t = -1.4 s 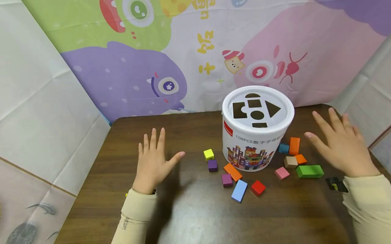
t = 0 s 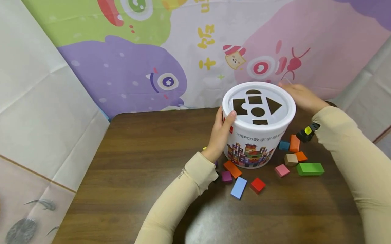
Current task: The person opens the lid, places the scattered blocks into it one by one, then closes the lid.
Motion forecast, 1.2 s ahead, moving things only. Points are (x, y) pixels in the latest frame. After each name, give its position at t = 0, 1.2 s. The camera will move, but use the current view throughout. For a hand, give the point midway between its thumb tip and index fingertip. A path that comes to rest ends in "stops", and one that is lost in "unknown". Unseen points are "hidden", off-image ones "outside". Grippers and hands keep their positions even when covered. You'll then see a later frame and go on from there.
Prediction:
right hand: (268, 92) (269, 78)

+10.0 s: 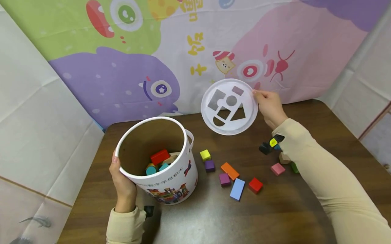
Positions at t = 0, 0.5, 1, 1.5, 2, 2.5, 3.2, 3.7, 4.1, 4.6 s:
white shape-sorter lid: (229, 106) (240, 129) (240, 137) (239, 142) stops
yellow cube block: (205, 155) (205, 155) (205, 155) (205, 155) (205, 155) (205, 155) (204, 153) (205, 148) (204, 120) (177, 105)
right hand: (247, 93) (254, 117) (256, 127) (256, 132) (226, 126) (202, 145) (202, 155) (201, 146) (200, 117) (173, 104)

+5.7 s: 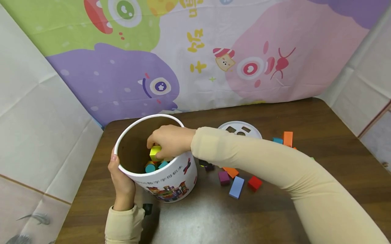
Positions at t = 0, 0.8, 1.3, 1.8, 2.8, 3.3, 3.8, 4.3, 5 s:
dark purple cube block: (210, 167) (210, 167) (210, 167) (208, 164) (207, 126) (175, 118) (158, 141) (161, 147) (173, 155)
right hand: (153, 151) (155, 147) (197, 136) (203, 158) (200, 126) (171, 119) (156, 143) (160, 147) (157, 140)

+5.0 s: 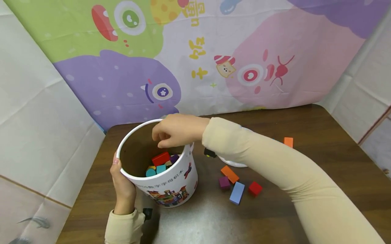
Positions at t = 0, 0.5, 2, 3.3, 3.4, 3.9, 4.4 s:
magenta cube block: (224, 183) (224, 183) (221, 164) (159, 131) (157, 139) (154, 151) (158, 161)
right hand: (159, 143) (203, 138) (217, 162) (159, 132) (156, 137) (154, 151) (155, 151)

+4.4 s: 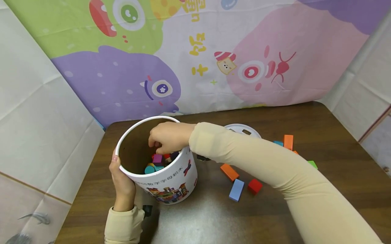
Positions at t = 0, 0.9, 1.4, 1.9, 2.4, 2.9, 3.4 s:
orange rectangular block: (229, 171) (229, 171) (227, 171) (226, 171) (224, 152) (215, 117) (179, 112)
right hand: (154, 149) (215, 148) (223, 170) (225, 171) (222, 153) (212, 121) (180, 116)

